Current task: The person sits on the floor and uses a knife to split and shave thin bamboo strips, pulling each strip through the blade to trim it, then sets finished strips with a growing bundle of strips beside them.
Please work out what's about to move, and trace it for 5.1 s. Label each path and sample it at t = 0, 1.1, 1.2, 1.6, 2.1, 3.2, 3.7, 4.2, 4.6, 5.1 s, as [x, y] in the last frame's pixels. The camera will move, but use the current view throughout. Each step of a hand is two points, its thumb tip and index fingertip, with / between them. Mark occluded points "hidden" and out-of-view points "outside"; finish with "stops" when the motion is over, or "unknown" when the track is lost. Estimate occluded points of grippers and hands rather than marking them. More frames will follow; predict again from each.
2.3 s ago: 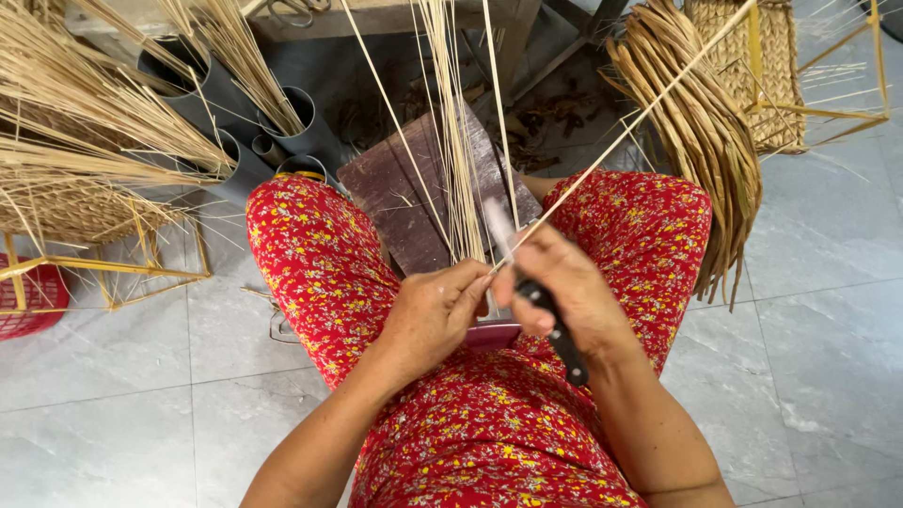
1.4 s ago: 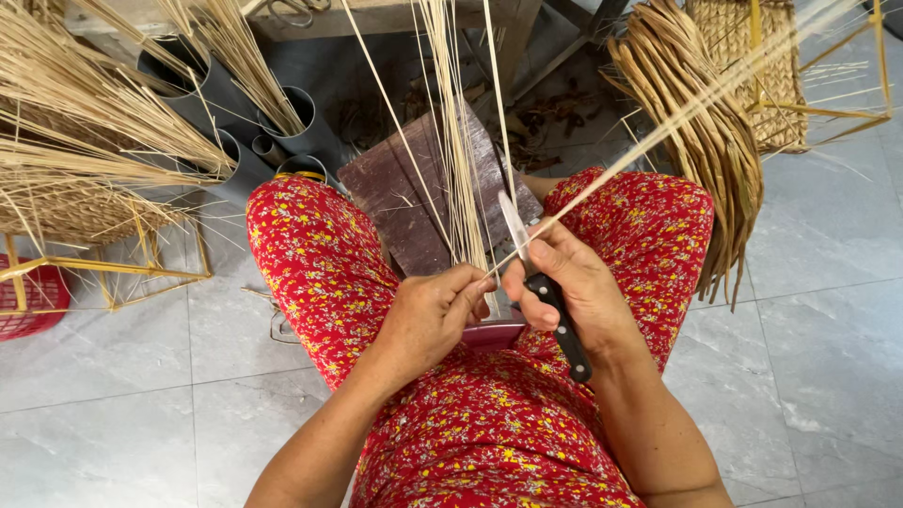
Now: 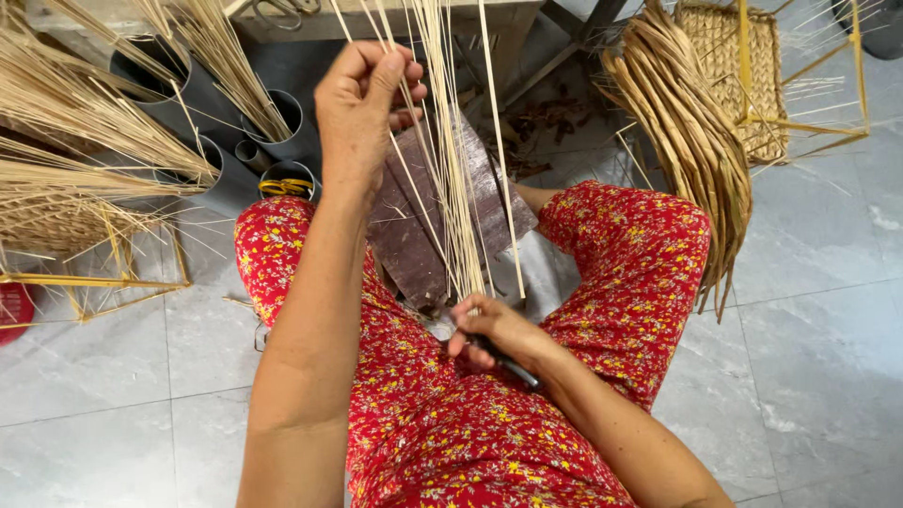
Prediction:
black-handled knife: [494, 353] [509, 281] [513, 280] [516, 279] [520, 283] [585, 276] [624, 301] [587, 352] [576, 356] [680, 307]
thin bamboo strip: [418, 134] [467, 146] [472, 147] [488, 137] [483, 139] [273, 303] [384, 360] [388, 399] [543, 296] [537, 214]
thin split bamboo strip: [395, 141] [448, 102] [439, 86] [408, 91] [395, 122] stops
left hand: [392, 61]/[402, 67] [470, 156]/[464, 152] [461, 150]/[458, 143] [431, 147]/[429, 138] [453, 152]/[446, 139] [445, 326]/[451, 313] [546, 300]/[553, 284] [541, 305]/[546, 287] [541, 311]/[542, 294] [463, 306]/[471, 306]
right hand: [460, 316]/[458, 315] [484, 235]/[483, 237] [489, 232]/[486, 235] [497, 229]/[489, 225] [498, 234]/[489, 231] [557, 254]/[551, 250] [650, 274]/[593, 246] [602, 325]/[580, 273] [588, 324]/[566, 270] [727, 267]/[709, 220]

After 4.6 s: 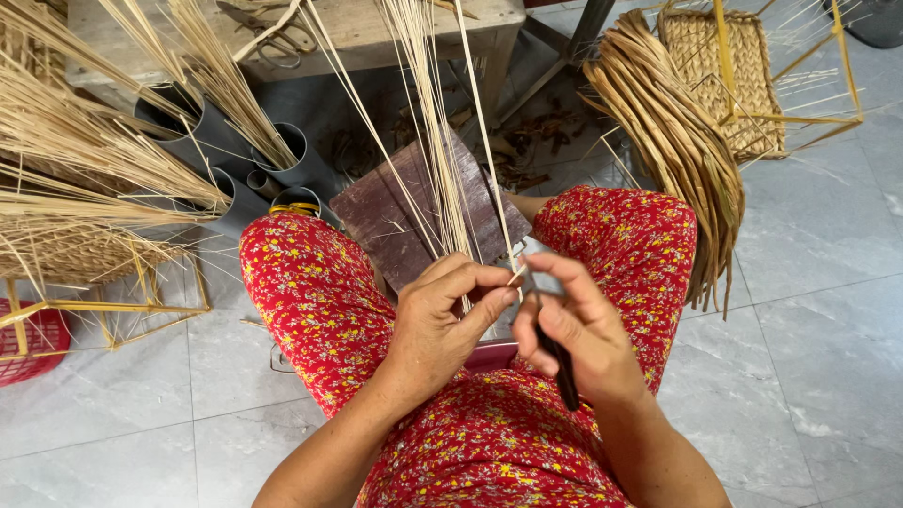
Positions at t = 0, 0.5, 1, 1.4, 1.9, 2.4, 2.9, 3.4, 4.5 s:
black-handled knife: [547, 336] [648, 284] [686, 251] [550, 359] [545, 299] [592, 288] [535, 349] [538, 338] [534, 349]
thin bamboo strip: [511, 279] [511, 208] [581, 246] [395, 162] [251, 193] [291, 336] [347, 393] [495, 274] [495, 280]
left hand: [510, 294]/[510, 277] [446, 300]/[455, 301] [420, 338]/[429, 343] [416, 242]/[425, 229] [454, 310]/[451, 300] [479, 310]/[484, 285] [488, 293]/[488, 273] stops
right hand: [555, 303]/[534, 255] [686, 239]/[668, 198] [710, 205]/[698, 169] [508, 305]/[492, 279] [522, 307]/[518, 291] [579, 269]/[552, 253] [525, 315]/[500, 268] [541, 304]/[516, 267] [538, 313]/[516, 271]

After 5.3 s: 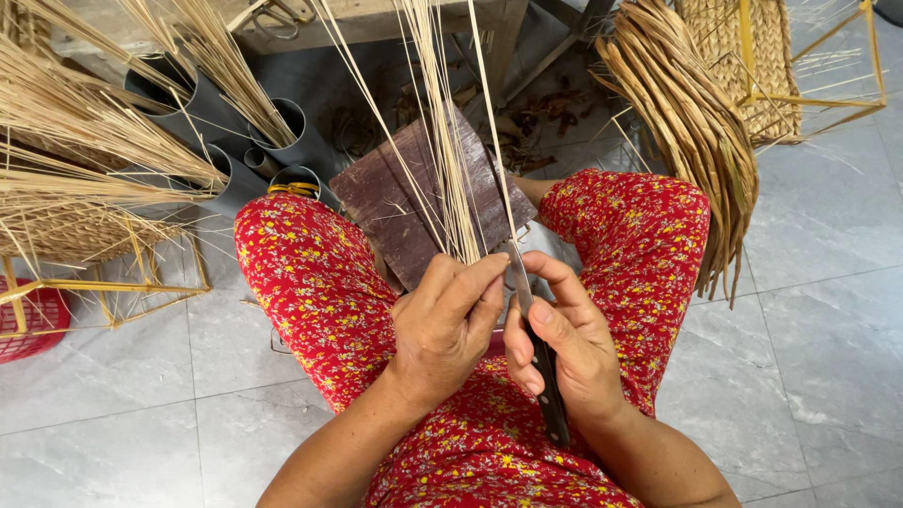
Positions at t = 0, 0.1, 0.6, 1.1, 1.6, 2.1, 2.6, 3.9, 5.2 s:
black-handled knife: [539, 343] [539, 343] [541, 339] [540, 343] [540, 335] [535, 336] [525, 337] stops
thin bamboo strip: [505, 262] [505, 262] [506, 271] [506, 266] [504, 270] [500, 263] [498, 279] [382, 414] [401, 394]
left hand: [498, 279]/[499, 257] [499, 280]/[501, 259] [503, 280]/[499, 262] [503, 281]/[499, 265] [500, 284]/[496, 268] [494, 280]/[495, 264] [492, 270]/[480, 267] [488, 261]/[472, 257] [479, 241]/[469, 243]
right hand: [544, 306]/[522, 262] [544, 306]/[522, 262] [547, 302]/[522, 263] [543, 303]/[521, 267] [543, 291]/[520, 260] [533, 288]/[509, 265] [524, 299]/[508, 273] [522, 287]/[503, 265] [518, 287]/[492, 253]

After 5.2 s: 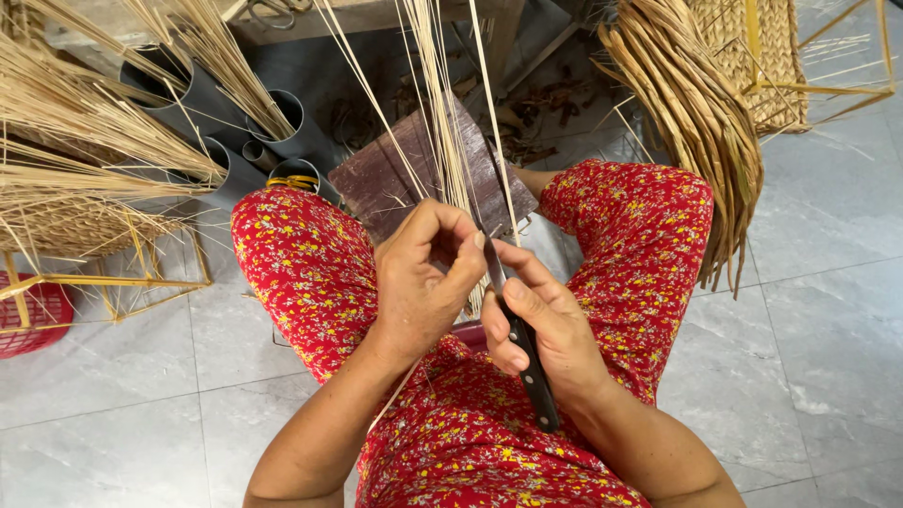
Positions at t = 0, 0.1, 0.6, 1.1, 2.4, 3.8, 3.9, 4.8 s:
black-handled knife: [518, 327] [517, 329] [519, 320] [517, 320] [519, 313] [522, 312] [521, 312] [526, 303]
thin bamboo strip: [398, 391] [396, 394] [396, 385] [393, 382] [393, 381] [493, 233] [497, 230] [476, 236]
left hand: [475, 235]/[465, 237] [479, 234]/[467, 234] [486, 241]/[474, 217] [482, 229]/[474, 224] [485, 229]/[479, 203] [497, 236]/[488, 216] [493, 230]/[489, 221] [462, 231]/[462, 232]
right hand: [515, 281]/[488, 247] [514, 281]/[485, 249] [514, 274]/[487, 243] [504, 274]/[481, 242] [513, 272]/[491, 234] [519, 261]/[494, 231] [516, 265]/[494, 233] [525, 258]/[497, 227]

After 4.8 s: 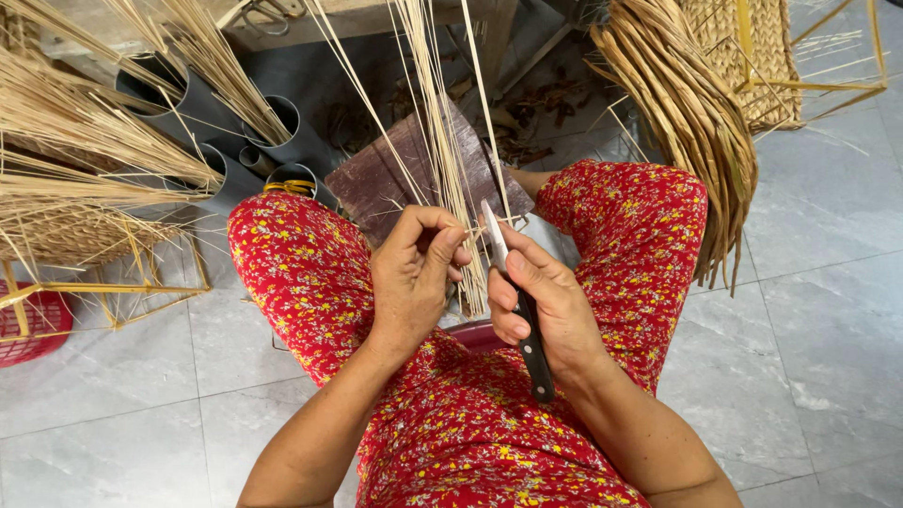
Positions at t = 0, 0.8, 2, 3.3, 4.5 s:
black-handled knife: [521, 301] [549, 297] [537, 310] [510, 295] [643, 235]
thin bamboo strip: [470, 234] [408, 358] [482, 280] [402, 354] [485, 205]
left hand: [456, 229]/[456, 231] [469, 252]/[482, 254] [477, 280]/[493, 288] [347, 161]/[347, 156] [461, 242]/[480, 255]
right hand: [519, 256]/[491, 225] [550, 260]/[506, 223] [542, 281]/[490, 255] [494, 251]/[474, 230] [652, 197]/[645, 169]

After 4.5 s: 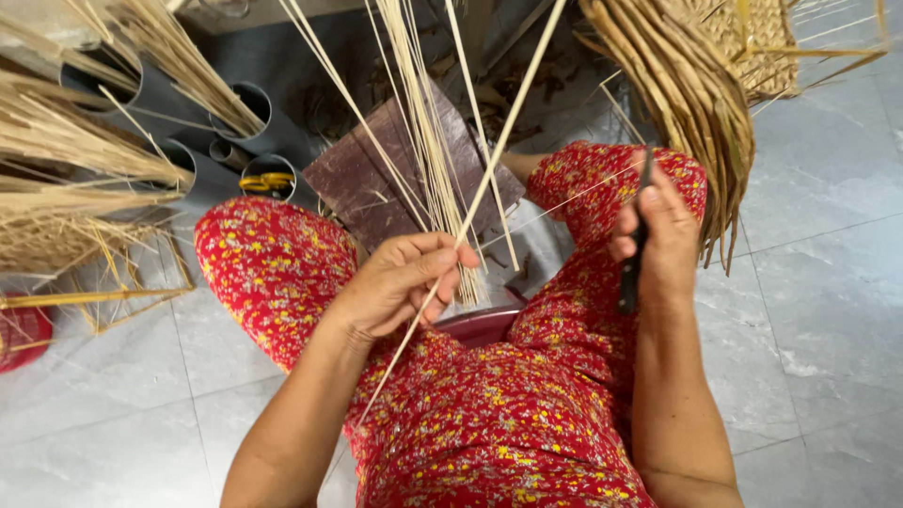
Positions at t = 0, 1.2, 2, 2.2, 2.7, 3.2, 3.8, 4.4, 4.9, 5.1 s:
black-handled knife: [638, 230] [893, 331] [737, 290] [588, 293] [491, 259] [498, 232] [511, 207] [520, 217] [558, 245] [579, 274]
thin bamboo strip: [473, 209] [404, 96] [502, 138] [524, 140] [433, 129] [435, 117] hidden hidden hidden hidden
wide bamboo strip: [477, 120] [477, 120] [477, 120] [477, 120] [477, 120] [477, 120] [477, 120] outside outside [282, 142]
left hand: [448, 251]/[469, 261] [321, 248]/[340, 259] [430, 315]/[442, 318] [448, 340]/[459, 346] [475, 296]/[484, 296] [480, 261]/[439, 220] [463, 158]/[454, 114] [472, 129]/[475, 101] [499, 162]/[523, 141] [422, 245]/[452, 196]
right hand: [648, 191]/[640, 160] [898, 265]/[882, 272] [745, 242]/[733, 219] [563, 256]/[541, 224] [445, 214]/[427, 217] [450, 178]/[441, 183] [486, 139]/[496, 120] [495, 145]/[496, 150] [528, 248]/[525, 242] [546, 278]/[543, 277]

